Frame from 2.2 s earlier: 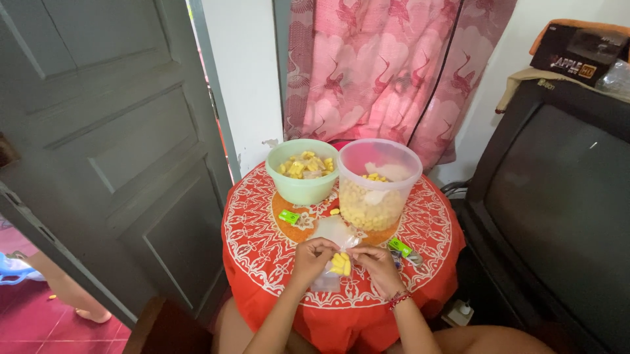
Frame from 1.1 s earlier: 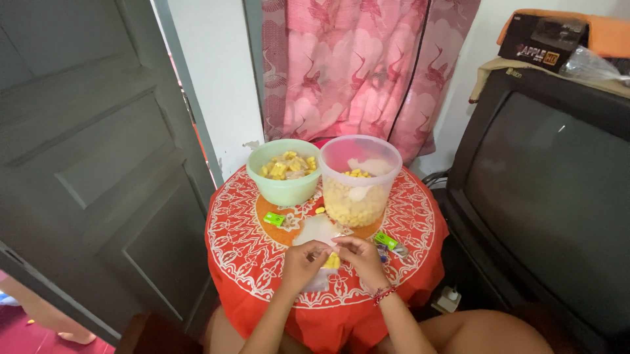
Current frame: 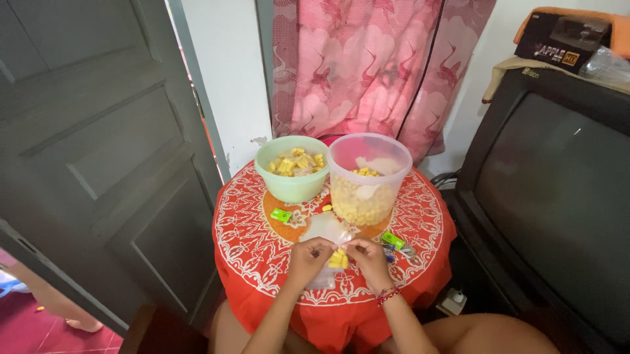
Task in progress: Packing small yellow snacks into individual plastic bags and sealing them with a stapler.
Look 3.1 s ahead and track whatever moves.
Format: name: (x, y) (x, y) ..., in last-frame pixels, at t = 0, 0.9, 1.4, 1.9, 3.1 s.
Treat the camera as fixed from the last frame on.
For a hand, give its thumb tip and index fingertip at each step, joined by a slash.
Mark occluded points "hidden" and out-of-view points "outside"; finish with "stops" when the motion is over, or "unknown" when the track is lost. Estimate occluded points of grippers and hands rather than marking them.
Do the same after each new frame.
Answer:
metal and blue stapler: (388, 253) hidden hidden (370, 247) (351, 237)
left hand: (331, 250)/(335, 247) (330, 244)/(329, 242) (325, 239)/(325, 237) (324, 239)/(325, 237) (330, 248)/(332, 239)
right hand: (345, 249)/(341, 247) (347, 243)/(346, 245) (349, 243)/(347, 245) (380, 259)/(375, 242) (349, 251)/(350, 238)

